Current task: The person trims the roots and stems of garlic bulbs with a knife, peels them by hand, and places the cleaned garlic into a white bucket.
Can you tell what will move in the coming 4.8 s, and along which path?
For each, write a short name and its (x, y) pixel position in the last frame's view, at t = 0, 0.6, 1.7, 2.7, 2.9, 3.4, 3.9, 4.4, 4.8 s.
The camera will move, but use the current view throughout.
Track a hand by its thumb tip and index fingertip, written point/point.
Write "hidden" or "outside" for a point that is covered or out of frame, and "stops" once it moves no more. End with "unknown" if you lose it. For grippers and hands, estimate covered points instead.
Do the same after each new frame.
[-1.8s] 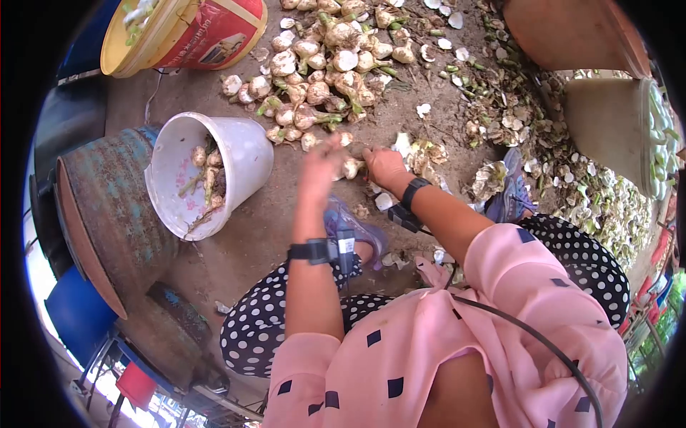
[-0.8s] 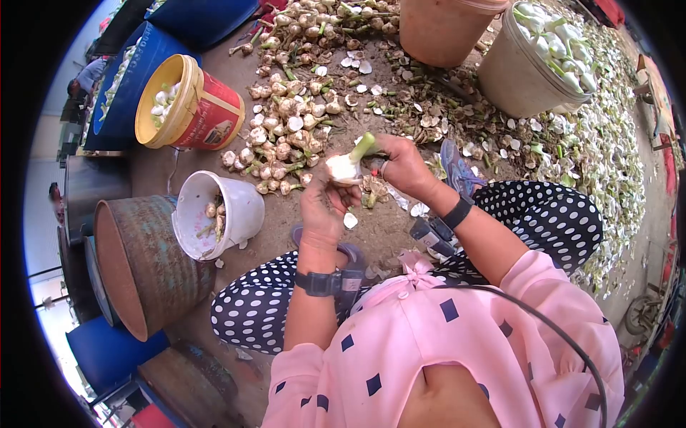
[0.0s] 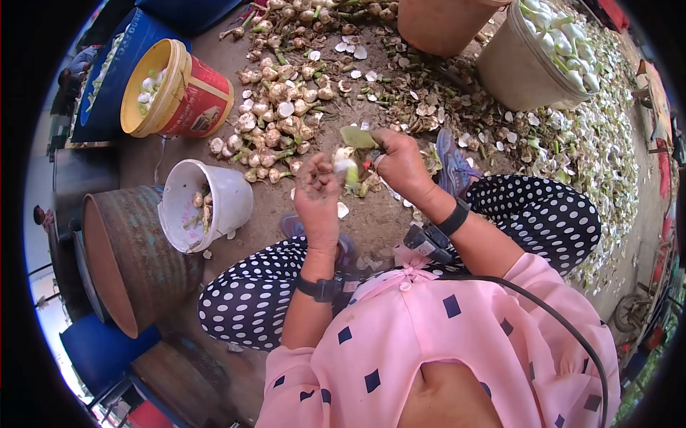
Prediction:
small knife with red-tipped handle: (370, 162) (406, 126) hidden (320, 134) (326, 141) (324, 153) (331, 156) (345, 167) (359, 163)
garlic bulb with green stem: (342, 163) (340, 183) outside hidden hidden hidden hidden hidden hidden
garlic bulb with short stem: hidden hidden hidden (293, 148) (306, 152) (302, 165) (302, 166) (307, 191) (321, 177)
left hand: (345, 178)/(325, 156) (328, 191)/(322, 181) (304, 157)/(292, 138) (296, 151)/(288, 139) (322, 160)/(295, 141) (312, 176)/(293, 152) (308, 174)/(293, 152) (274, 167)/(304, 149) (313, 175)/(312, 171)
right hand: (372, 158)/(362, 141) (383, 135)/(377, 132) (395, 15)/(374, 2) (303, 138)/(302, 128) (309, 142)/(313, 134) (302, 154)/(306, 148) (318, 161)/(313, 155) (336, 178)/(327, 178) (343, 165)/(338, 163)

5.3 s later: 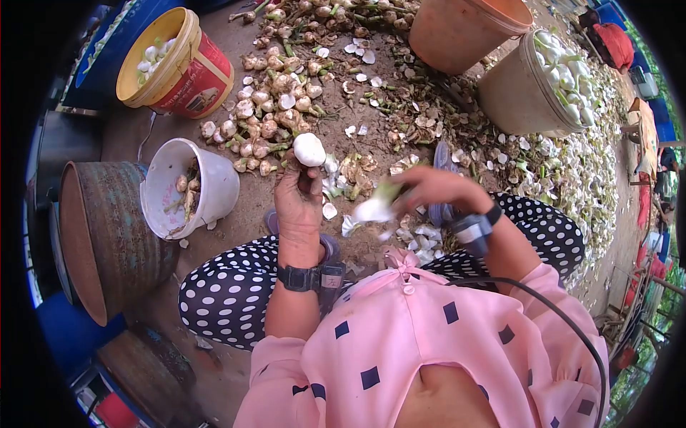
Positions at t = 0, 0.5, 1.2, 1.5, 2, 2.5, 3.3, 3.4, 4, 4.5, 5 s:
small knife with red-tipped handle: (413, 75) (442, 8) (374, 94) (349, 132) (360, 156) (375, 154) (432, 129) (428, 103) (406, 9) (393, 67) (375, 145)
garlic bulb with short stem: (309, 150) outside hidden hidden hidden hidden hidden hidden hidden hidden hidden
garlic bulb with long green stem: hidden hidden (333, 135) (324, 142) (324, 160) (334, 168) (326, 172) (321, 167) outside hidden hidden
small garlic bulb with green stem: hidden hidden hidden hidden hidden hidden hidden hidden hidden (322, 107) (337, 140)
left hand: (294, 158)/(301, 149) (318, 150)/(323, 145) (316, 162)/(307, 151) (330, 157)/(313, 131) (314, 161)/(316, 140) (319, 157)/(337, 152) (301, 175)/(307, 156) (296, 174)/(302, 156) (307, 153)/(298, 141) (313, 159)/(311, 153) (352, 150)/(337, 126)
right hand: (404, 201)/(384, 182) (422, 5)/outside (335, 123)/(333, 124) (332, 124)/(330, 128) (344, 152)/(347, 144) (353, 155)/(348, 152) (407, 123)/(388, 115) (404, 146)/(396, 137) (387, 3)/(381, 0) (335, 106)/(328, 98) (363, 143)/(354, 117)

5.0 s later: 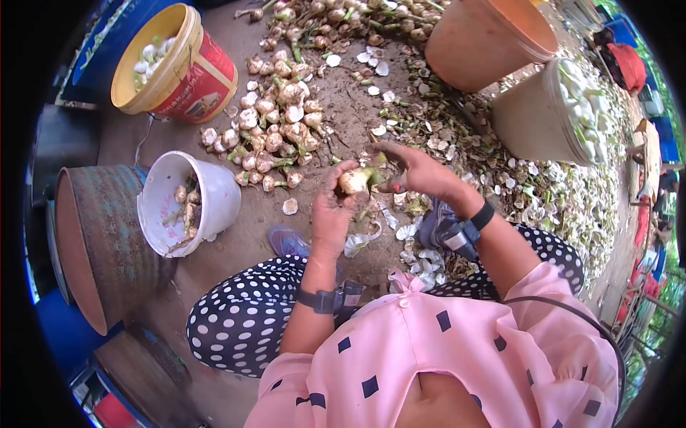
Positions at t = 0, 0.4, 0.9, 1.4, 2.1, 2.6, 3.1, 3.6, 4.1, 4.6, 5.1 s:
small knife with red-tipped handle: (392, 186) (396, 208) (390, 220) (419, 213) (390, 224) (376, 221) (425, 218) (417, 216) (393, 41) (389, 97) (381, 177)
small garlic bulb with green stem: (353, 181) (365, 215) (351, 216) (366, 229) (351, 200) (358, 204) (368, 234) (356, 204) outside hidden hidden
large garlic bulb with green stem: hidden hidden hidden hidden hidden hidden hidden hidden hidden (302, 105) (341, 188)
left hand: (370, 195)/(353, 164) (392, 228)/(364, 194) (335, 211)/(349, 187) (359, 240)/(354, 214) (337, 209)/(329, 200) (336, 216)/(329, 204) (346, 242)/(337, 227) (339, 209)/(337, 201) (338, 191)/(323, 167) (304, 176)/(297, 168) (355, 208)/(322, 163)
right hand: (380, 184)/(371, 152) (380, 199)/(375, 187) (372, 214)/(364, 208) (393, 205)/(383, 196) (377, 218)/(380, 209) (378, 213)/(378, 209) (404, 225)/(386, 201) (422, 218)/(409, 177) (380, 30)/(374, 25) (302, 111)/(301, 92) (351, 170)/(347, 164)

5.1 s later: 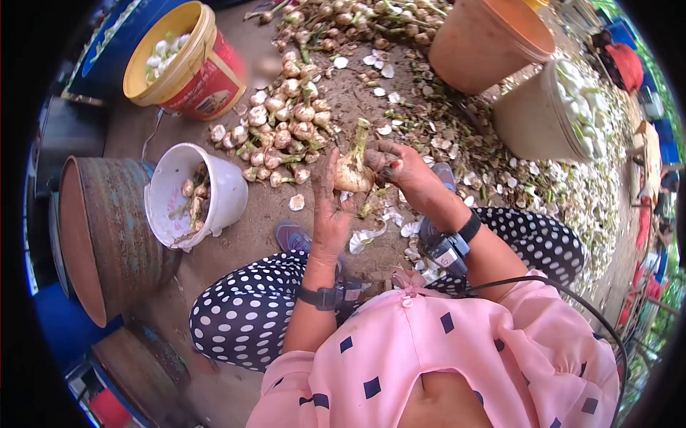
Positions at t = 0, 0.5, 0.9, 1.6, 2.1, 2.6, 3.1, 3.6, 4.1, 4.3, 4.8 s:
small knife with red-tipped handle: (390, 164) (393, 202) (409, 199) (403, 217) (384, 218) (397, 194) (381, 168) (364, 142) (347, 118) (368, 126) (417, 188)
large garlic bulb with green stem: (353, 173) (350, 207) (349, 215) (360, 213) (367, 201) (361, 212) (242, 117) hidden hidden hidden hidden
garlic bulb with green stem: hidden hidden hidden hidden hidden hidden hidden (305, 110) (324, 122) (338, 131) (365, 193)
left hand: (366, 192)/(335, 149) (341, 221)/(334, 171) (327, 193)/(365, 187) (349, 198)/(352, 182) (359, 196)/(361, 186) (327, 199)/(347, 193) (208, 123)/(225, 104) (286, 131)/(275, 123) (335, 130)/(319, 107) (347, 135)/(332, 111) (372, 206)/(363, 165)
right hand: (363, 154)/(357, 152) (378, 203)/(374, 190) (390, 194)/(374, 191) (387, 214)/(382, 207) (390, 211)/(394, 198) (399, 196)/(404, 194) (392, 197)/(390, 186) (307, 106)/(312, 103) (332, 104)/(327, 111) (352, 117)/(345, 121) (391, 185)/(381, 178)

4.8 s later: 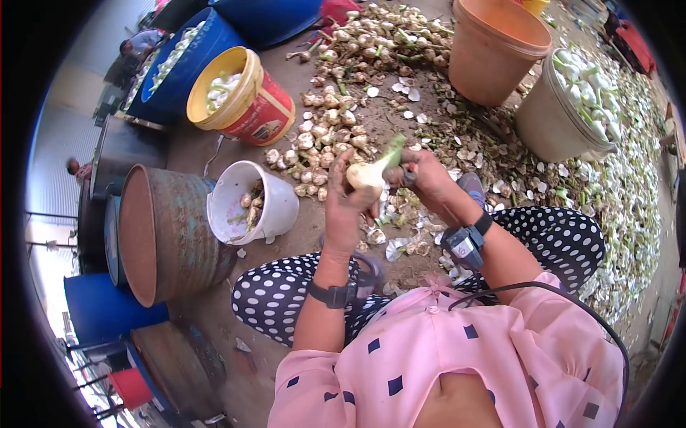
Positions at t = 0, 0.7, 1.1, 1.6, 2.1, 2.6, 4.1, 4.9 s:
small knife with red-tipped handle: (408, 174) (420, 189) (423, 201) (396, 180) hidden hidden (425, 198) (399, 192)
garlic bulb with green stem: (364, 178) (374, 201) (380, 203) (375, 191) (219, 70) hidden hidden hidden
large round garlic bulb with green stem: hidden hidden hidden hidden hidden (353, 139) (406, 208) (366, 197)
left hand: (365, 183)/(360, 157) (368, 203)/(364, 189) (365, 200)/(363, 192) (360, 195)/(353, 184) (214, 110)/(223, 97) (332, 143)/(339, 150) (418, 223)/(402, 186) (366, 195)/(363, 176)
right hand: (385, 172)/(380, 168) (399, 187)/(390, 179) (419, 203)/(415, 180) (395, 180)/(396, 174) (398, 185)/(399, 179) (356, 148)/(353, 135) (411, 189)/(408, 192) (382, 186)/(379, 183)

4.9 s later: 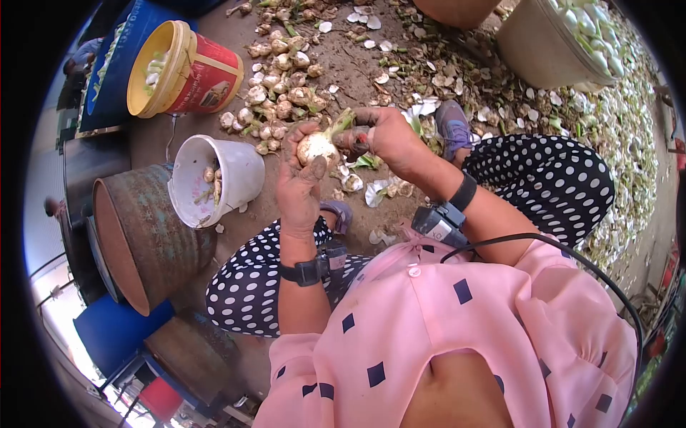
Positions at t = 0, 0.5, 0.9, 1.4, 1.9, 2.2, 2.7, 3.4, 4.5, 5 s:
small knife with red-tipped handle: (360, 138) (352, 147) (341, 159) (366, 134) (350, 173) (351, 170) (389, 130) (399, 124) hidden (341, 102)
large round garlic bulb with green stem: (317, 152) (308, 164) (310, 170) (302, 168) (324, 169) (325, 167) (311, 172) (359, 150) hidden hidden
left hand: (314, 151)/(309, 126) (317, 174)/(299, 144) (324, 180)/(311, 151) (309, 180)/(300, 147) (338, 181)/(325, 144) (343, 184)/(324, 148) (296, 184)/(286, 170) (345, 171)/(344, 163) (289, 130)/(287, 122) (327, 137)/(301, 102)
right hand: (335, 135)/(333, 131) (337, 148)/(325, 146) (339, 152)/(322, 144) (340, 129)/(335, 135) (358, 165)/(348, 154) (359, 161)/(348, 142) (359, 122)/(337, 118) (390, 132)/(382, 116) (372, 38)/(365, 39) (318, 101)/(318, 104)

